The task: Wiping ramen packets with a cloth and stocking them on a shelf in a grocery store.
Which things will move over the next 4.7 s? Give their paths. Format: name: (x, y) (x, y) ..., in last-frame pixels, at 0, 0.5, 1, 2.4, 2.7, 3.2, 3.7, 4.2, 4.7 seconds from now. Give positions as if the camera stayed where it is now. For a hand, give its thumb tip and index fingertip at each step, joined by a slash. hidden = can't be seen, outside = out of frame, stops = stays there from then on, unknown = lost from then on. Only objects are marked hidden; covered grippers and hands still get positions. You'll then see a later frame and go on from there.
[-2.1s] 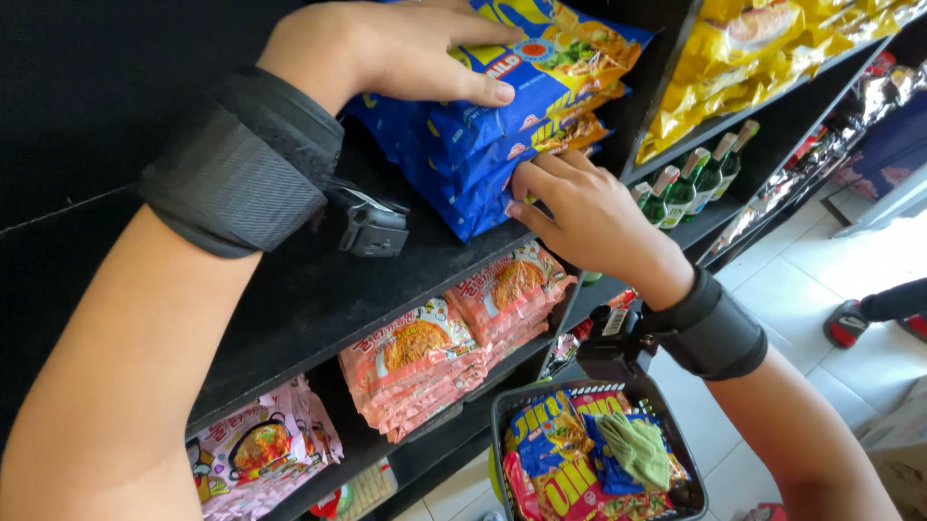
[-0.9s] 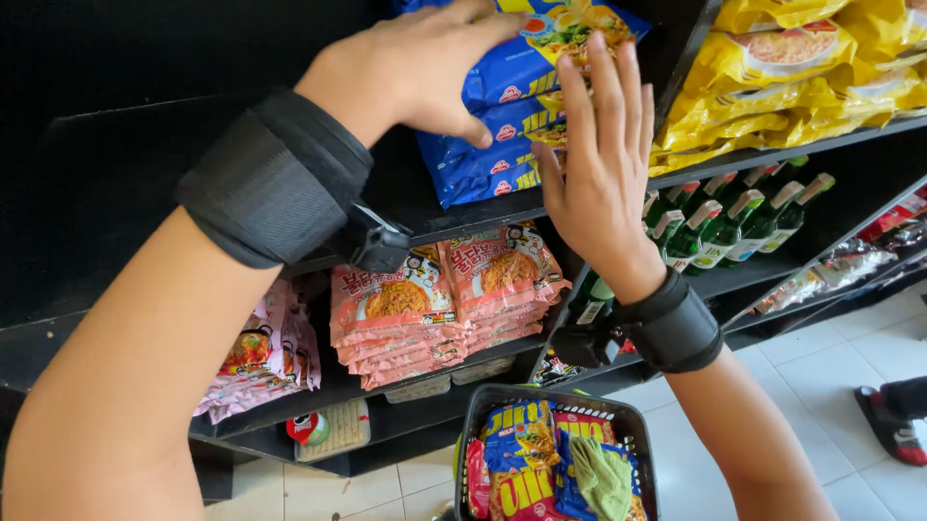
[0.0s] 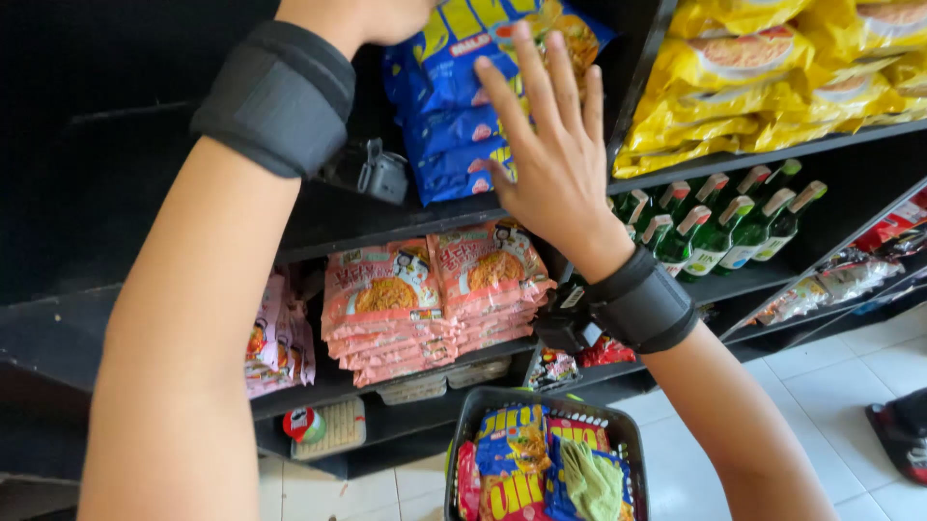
green cloth: (591, 480) (591, 480) (591, 480) (576, 406) (566, 383) (544, 357) (534, 356) (563, 315) (536, 347)
blue Jin ramen packet: (569, 486) (569, 486) (569, 486) (543, 406) (547, 383) (541, 340) (526, 340) (538, 356) (534, 328)
left hand: outside (413, 20)/outside (438, 227)/(437, 208) (540, 430)/(535, 434) (549, 424)/(544, 425) (540, 404)/(536, 400) (520, 396)/(523, 394) (513, 394)/(511, 399) (508, 381)/(513, 373)
right hand: (494, 160)/(488, 58) (501, 176)/(479, 76) (580, 266)/(551, 180) (570, 415)/(574, 402) (556, 391)/(567, 386) (546, 382)/(546, 371) (535, 381)/(539, 367) (558, 334)/(560, 327) (541, 373)/(546, 359)

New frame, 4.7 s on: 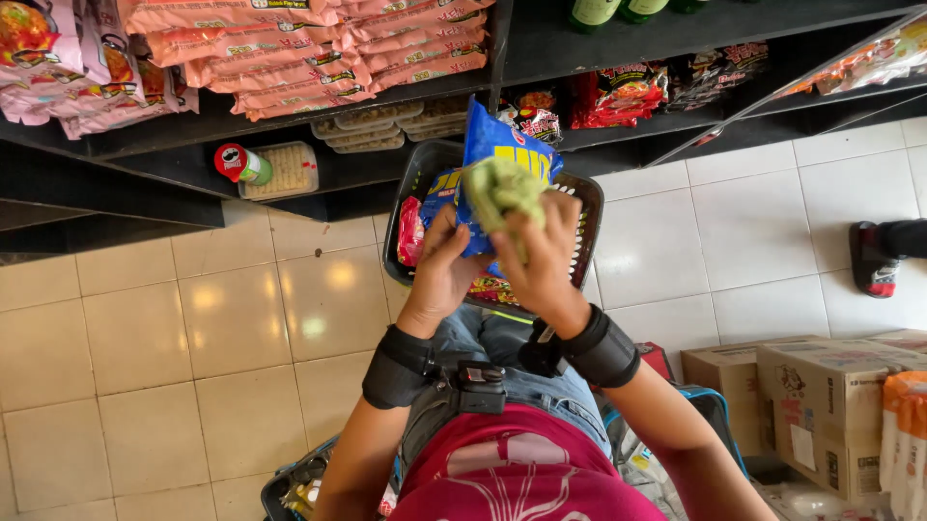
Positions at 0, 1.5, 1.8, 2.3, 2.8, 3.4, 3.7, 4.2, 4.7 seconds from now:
green cloth: (501, 192) (574, 242) (514, 191) (513, 201) (502, 195) (497, 199) (514, 185) (527, 200) (518, 201)
blue Jin ramen packet: (504, 166) (519, 202) (484, 163) (480, 183) (516, 191) (505, 187) (500, 206) (486, 205) (472, 181)
left hand: (462, 229)/(472, 219) (446, 232)/(441, 226) (522, 229)/(491, 195) (440, 203)/(466, 196) (450, 212)/(477, 199) (442, 212)/(473, 195) (442, 215)/(472, 198) (444, 212)/(476, 193) (479, 209)/(480, 200)
right hand: (503, 227)/(513, 211) (550, 208)/(554, 194) (505, 227)/(516, 213) (495, 236)/(515, 215) (487, 230)/(483, 211) (495, 230)/(498, 212) (500, 221)/(501, 203) (513, 226)/(524, 193) (501, 249)/(522, 185)

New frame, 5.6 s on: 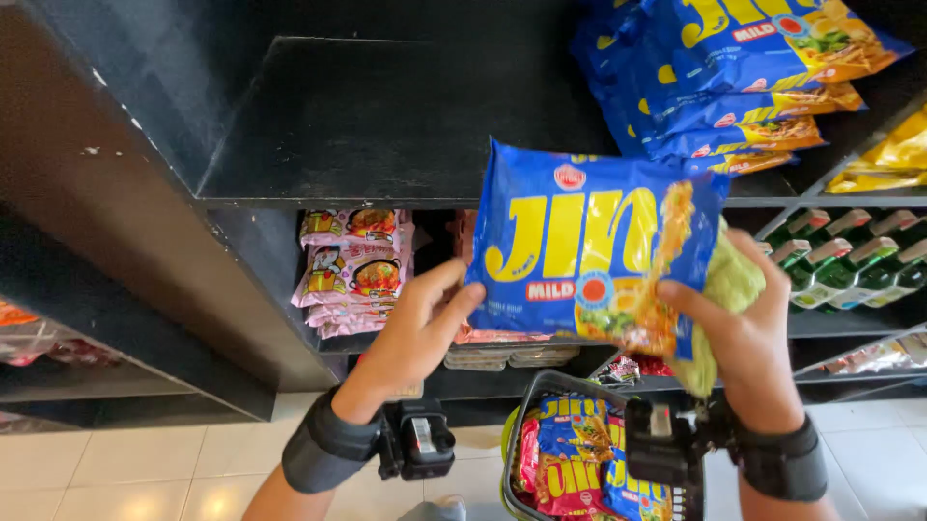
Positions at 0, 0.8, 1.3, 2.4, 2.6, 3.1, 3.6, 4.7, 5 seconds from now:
green cloth: (724, 297) (633, 94) (618, 103) (814, 368) (771, 430) (699, 486) (676, 479) (667, 487) (660, 489)
blue Jin ramen packet: (594, 249) (558, 128) (551, 144) hidden hidden hidden hidden hidden hidden
blue Jin ramen packet: (637, 489) (637, 489) (637, 489) (637, 489) (637, 489) (637, 489) (641, 446) (674, 425) (672, 427)
left hand: (484, 290)/(487, 288) (493, 157)/(480, 168) (501, 165)/(482, 149) (582, 296)/(569, 301) (572, 350)/(569, 358) (578, 459)/(570, 468) (586, 465)/(576, 465) (642, 453)/(635, 453) (639, 447)/(634, 449)
right hand: (666, 287)/(684, 237) (635, 124)/(645, 69) (598, 134)/(627, 88) (788, 395)/(813, 351) (756, 428)/(762, 404) (701, 469)/(682, 463) (676, 470)/(663, 459) (667, 477)/(656, 466) (660, 479)/(651, 469)

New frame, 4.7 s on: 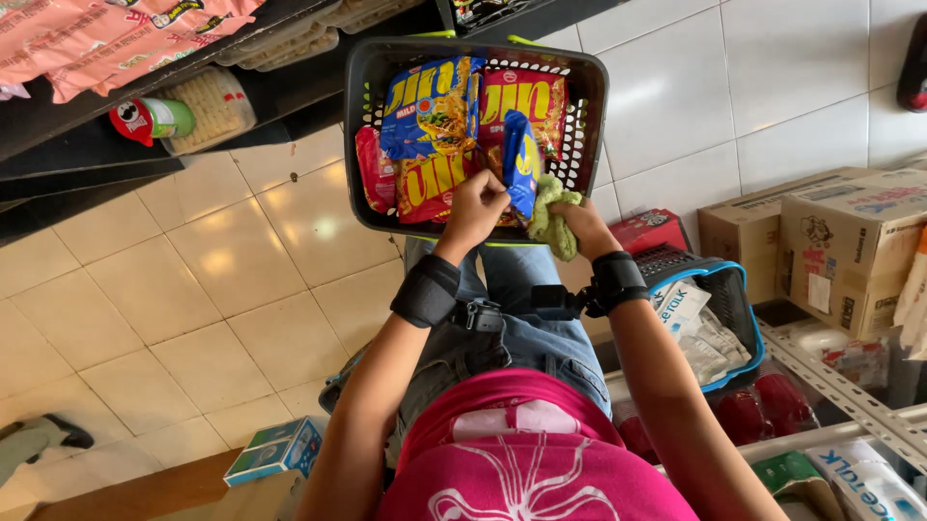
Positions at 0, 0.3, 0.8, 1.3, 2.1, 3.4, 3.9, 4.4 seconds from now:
green cloth: (552, 214) (547, 215) (566, 184) (468, 173) (569, 153) (542, 175) (599, 119) (503, 127)
blue Jin ramen packet: (520, 164) (520, 167) (492, 153) (434, 201) (414, 252) (480, 271) (500, 270) (482, 250)
left hand: (508, 193)/(500, 195) (505, 186)/(502, 189) (472, 173)/(472, 159) (463, 178)/(453, 142) (381, 154)/(376, 161) (502, 213)/(472, 178) (493, 188)/(488, 161) (485, 154)/(490, 123)
right hand: (551, 204)/(544, 193) (546, 207)/(541, 196) (582, 165)/(572, 152) (475, 208)/(468, 144) (567, 168)/(568, 115) (548, 202)/(532, 137) (585, 148)/(594, 77) (506, 166)/(520, 92)

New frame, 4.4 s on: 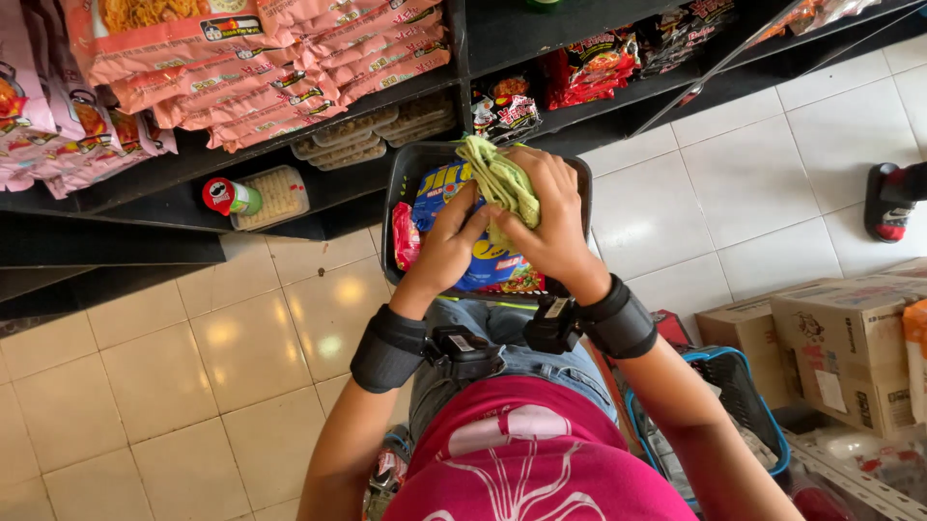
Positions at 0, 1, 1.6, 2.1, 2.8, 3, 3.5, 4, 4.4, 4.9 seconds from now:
green cloth: (501, 181) (496, 201) (568, 205) (587, 181) (516, 213) (519, 211) (520, 202) (504, 209) (551, 190) (498, 204)
blue Jin ramen packet: (485, 249) (481, 242) (473, 226) (480, 218) (477, 236) (479, 241) (474, 233) (452, 218) (458, 220) (457, 232)
left hand: (488, 209)/(492, 189) (455, 209)/(465, 194) (404, 204)/(419, 197) (409, 212)/(417, 209) (488, 229)/(482, 219) (488, 229)/(486, 222) (480, 224)/(484, 211) (449, 208)/(447, 206) (423, 200)/(425, 199) (448, 204)/(444, 201)
right hand: (503, 210)/(513, 156) (493, 239)/(501, 195) (562, 189)/(552, 167) (564, 188)/(578, 141) (518, 238)/(512, 191) (520, 233)/(514, 188) (511, 230)/(519, 160) (509, 239)/(509, 192) (541, 219)/(542, 168) (505, 236)/(503, 184)

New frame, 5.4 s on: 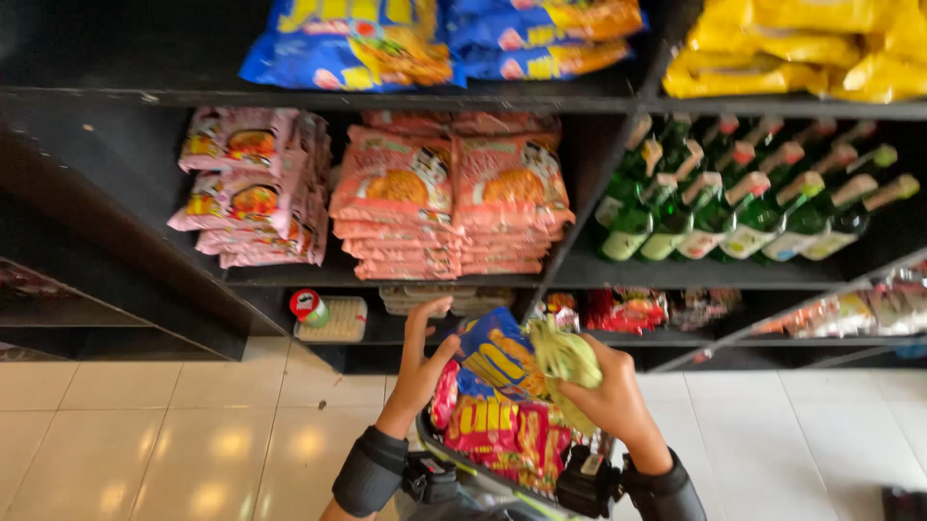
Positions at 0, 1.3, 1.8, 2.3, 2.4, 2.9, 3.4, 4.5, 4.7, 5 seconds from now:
green cloth: (566, 368) outside outside (450, 53) (513, 130) (655, 384) (575, 413) (576, 447) (579, 461) (591, 434)
blue Jin ramen packet: (503, 357) (331, 30) (340, 37) (379, 53) (379, 53) hidden hidden hidden hidden hidden
blue Jin ramen packet: (499, 381) (499, 381) (499, 381) (499, 381) (499, 381) (499, 381) (499, 381) (522, 415) (525, 427) (519, 418)
left hand: (458, 338)/(448, 305) (271, 59)/(260, 47) (287, 62)/(295, 32) (237, 56)/(196, 3) (250, 93)/(211, 40) (412, 316)/(400, 315) (460, 360)/(460, 363) (500, 418)/(501, 423) (507, 423)/(512, 419) (519, 420)/(524, 419)
right hand: (563, 381)/(569, 340) (396, 22)/outside (409, 16)/outside (434, 61)/(448, 7) (484, 123)/(510, 89) (637, 394)/(653, 354) (574, 404)/(570, 400) (572, 439)/(574, 436) (575, 453)/(577, 449) (592, 430)/(591, 411)

